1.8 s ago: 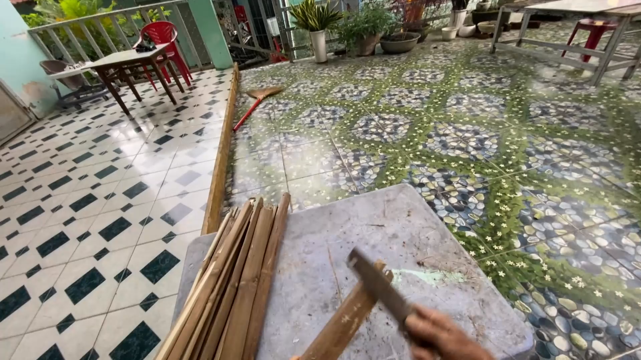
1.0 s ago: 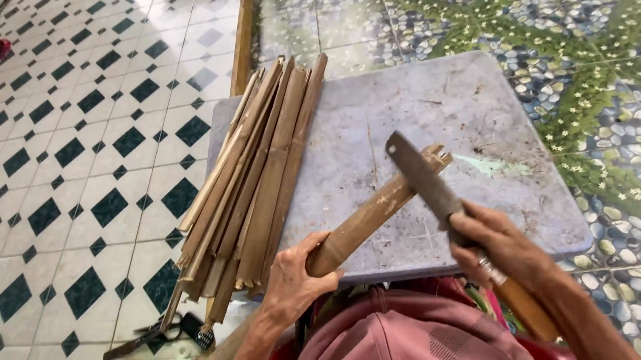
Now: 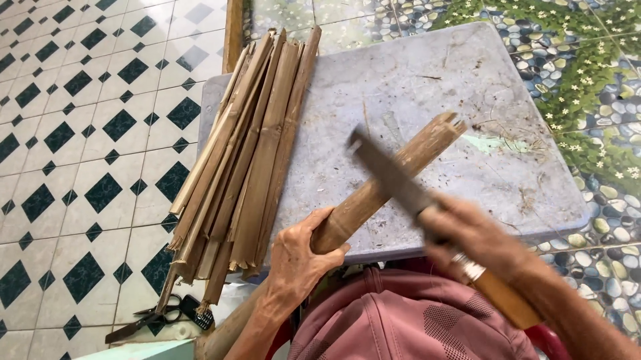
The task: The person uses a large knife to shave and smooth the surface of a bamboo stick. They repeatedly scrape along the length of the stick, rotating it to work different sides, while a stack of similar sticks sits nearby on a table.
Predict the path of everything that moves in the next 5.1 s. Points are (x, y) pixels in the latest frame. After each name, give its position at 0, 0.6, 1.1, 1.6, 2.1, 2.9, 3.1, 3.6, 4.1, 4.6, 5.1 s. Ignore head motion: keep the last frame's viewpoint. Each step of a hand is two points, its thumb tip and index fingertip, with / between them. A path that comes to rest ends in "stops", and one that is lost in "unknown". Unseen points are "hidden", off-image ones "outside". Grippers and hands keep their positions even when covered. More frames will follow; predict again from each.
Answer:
large knife with wooden handle: (426, 212) (459, 184) (447, 198) (446, 194) (447, 195) (413, 230) (438, 200) (414, 227) (443, 195) (444, 196) (449, 198)
split bamboo stick: (329, 234) (313, 241) (331, 230) (331, 232) (335, 232) (332, 236) (323, 239) (332, 235) (326, 231) (329, 233) (324, 239)
left hand: (346, 247)/(333, 209) (329, 256)/(322, 216) (337, 245)/(332, 208) (340, 247)/(335, 210) (344, 247)/(339, 212) (346, 253)/(342, 220) (339, 256)/(337, 222) (346, 253)/(330, 215) (338, 244)/(327, 211) (340, 247)/(328, 210) (334, 249)/(326, 216)
right hand: (428, 217)/(420, 224) (465, 186)/(457, 200) (442, 203)/(428, 211) (446, 196)/(438, 206) (446, 191)/(444, 204) (417, 223)/(407, 230) (434, 208)/(424, 220) (421, 225)/(405, 229) (443, 199)/(432, 210) (442, 200)/(428, 211) (444, 198)/(438, 210)

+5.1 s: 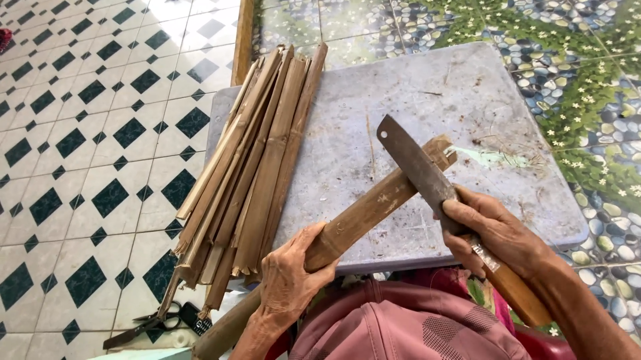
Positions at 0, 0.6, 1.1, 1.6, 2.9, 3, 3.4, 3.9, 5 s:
large knife with wooden handle: (448, 208) (448, 196) (459, 196) (439, 202) (394, 245) (406, 231) (425, 217) (401, 237) (476, 191)
split bamboo stick: (325, 246) (325, 247) (323, 248) (319, 241) (329, 232) (326, 233) (338, 243) (332, 249) (311, 276)
left hand: (335, 256)/(328, 224) (334, 257)/(326, 222) (331, 258)/(322, 222) (330, 253)/(319, 220) (336, 236)/(330, 219) (333, 241)/(328, 223) (344, 265)/(351, 224) (340, 269)/(346, 228) (324, 289)/(337, 258)
right hand: (443, 208)/(437, 220) (444, 201)/(433, 213) (449, 197)/(440, 210) (436, 201)/(441, 224) (394, 241)/(382, 241) (405, 231)/(395, 218) (417, 217)/(411, 203) (397, 245)/(389, 252) (477, 188)/(464, 195)

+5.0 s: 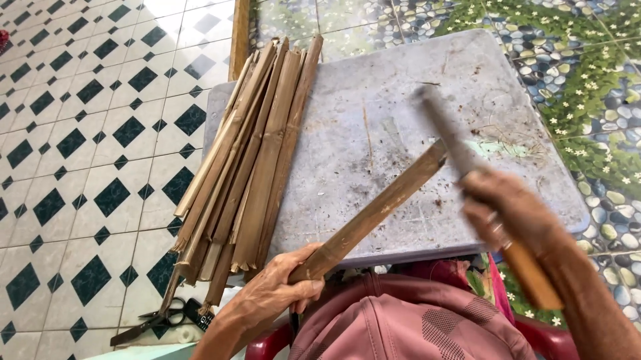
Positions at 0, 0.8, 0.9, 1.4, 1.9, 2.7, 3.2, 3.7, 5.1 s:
large knife with wooden handle: (474, 182) (435, 207) (452, 190) (485, 172) (484, 180) (401, 254) (413, 245) (450, 206) (443, 259)
split bamboo stick: (309, 271) (320, 233) (316, 236) (332, 231) (334, 221) (335, 222) (342, 227) (320, 243) (305, 223)
left hand: (322, 283)/(335, 253) (308, 258)/(318, 214) (304, 259)/(312, 215) (323, 251)/(316, 210) (322, 237)/(320, 207) (347, 242)/(328, 200) (345, 252)/(331, 227) (323, 271)/(307, 239) (316, 246)/(294, 217)
right hand: (475, 178)/(463, 186) (437, 210)/(425, 218) (453, 195)/(438, 199) (482, 168)/(458, 143) (474, 170)/(468, 156) (397, 251)/(390, 258) (400, 243)/(401, 255) (445, 208)/(436, 217) (439, 258)/(433, 268)

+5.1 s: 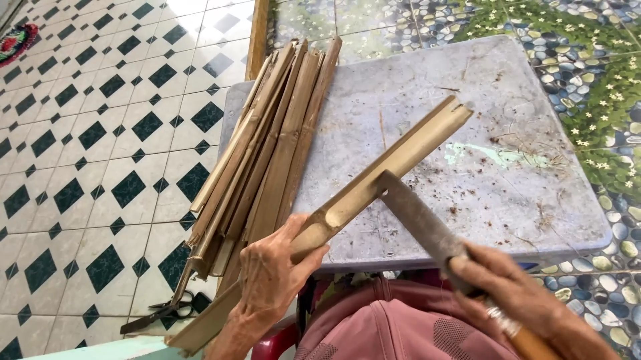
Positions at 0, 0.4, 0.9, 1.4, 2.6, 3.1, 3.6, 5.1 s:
large knife with wooden handle: (461, 268) (529, 218) (455, 237) (476, 208) (398, 287) (524, 190) (412, 277) (401, 267)
split bamboo stick: (320, 224) (295, 255) (312, 243) (312, 239) (329, 263) (309, 278) (329, 255) (339, 248)
left hand: (331, 247)/(310, 217) (304, 274)/(291, 244) (317, 266)/(301, 236) (316, 264)/(299, 232) (342, 271)/(347, 263) (321, 284)/(325, 260) (330, 273)/(333, 235) (345, 264)/(356, 249)
right hand: (457, 267)/(449, 276) (521, 219)/(506, 227) (454, 238)/(443, 235) (458, 204)/(454, 216) (390, 282)/(381, 287) (507, 174)/(498, 193) (396, 275)/(386, 278) (399, 264)/(392, 270)

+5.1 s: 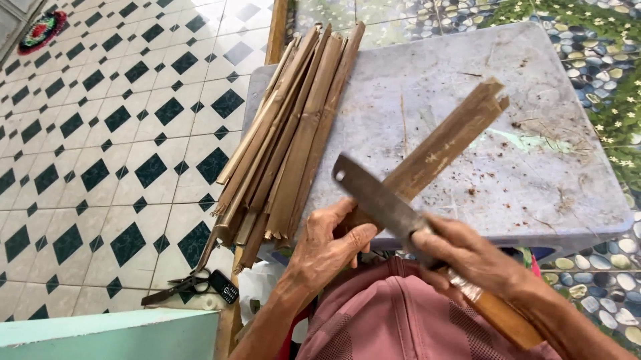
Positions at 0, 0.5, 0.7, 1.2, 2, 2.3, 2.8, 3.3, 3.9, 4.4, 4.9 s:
large knife with wooden handle: (423, 238) (427, 240) (485, 192) (429, 236) (434, 235) (432, 232) (451, 211) (469, 210) (514, 175) (448, 218) (523, 163)
split bamboo stick: (366, 214) (369, 216) (355, 227) (371, 218) (375, 216) (371, 214) (367, 220) (365, 224) (355, 240) (353, 239) (350, 244)
left hand: (372, 228)/(381, 216) (374, 227)/(381, 219) (360, 236)/(367, 227) (378, 231)/(380, 229) (374, 228)/(382, 214) (374, 228)/(382, 208) (374, 231)/(378, 217) (374, 231)/(380, 220) (369, 257)/(362, 215) (371, 257)/(369, 206) (363, 255)/(372, 224)
right hand: (421, 234)/(413, 241) (414, 237)/(407, 249) (472, 192)/(463, 211) (431, 231)/(419, 234) (425, 234)/(419, 246) (426, 236)/(412, 238) (444, 221)/(435, 231) (464, 210)/(448, 215) (508, 172)/(492, 184) (449, 220)/(435, 222) (511, 160)/(502, 184)

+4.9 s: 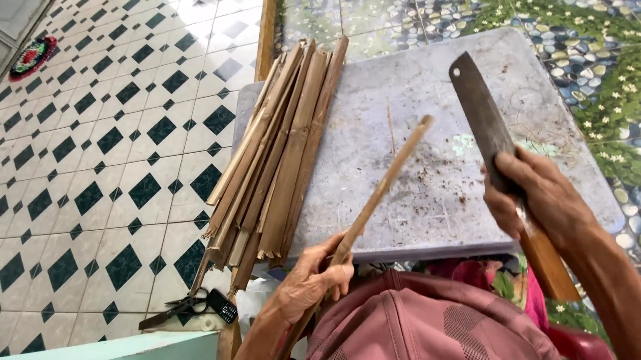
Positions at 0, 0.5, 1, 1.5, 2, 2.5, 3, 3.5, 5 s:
large knife with wooden handle: (504, 168) (433, 219) (470, 185) (422, 244) (456, 203) (525, 170) (459, 207) (489, 204) (592, 178)
split bamboo stick: (339, 258) (354, 248) (342, 251) (355, 259) (276, 209) (105, 150) (285, 169) (299, 204) (319, 273)
left hand: (351, 269)/(360, 236) (361, 259)/(371, 224) (349, 259)/(358, 243) (357, 271)/(370, 256) (284, 211)/(291, 186) (115, 149)/(108, 105) (287, 174)/(282, 150) (305, 226)/(293, 185) (318, 285)/(327, 255)
right hand: (493, 165)/(486, 190) (425, 225)/(412, 236) (463, 189)/(462, 211) (429, 230)/(407, 230) (447, 200)/(436, 199) (509, 165)/(511, 172) (446, 194)/(445, 201) (476, 189)/(470, 184) (588, 164)/(565, 157)

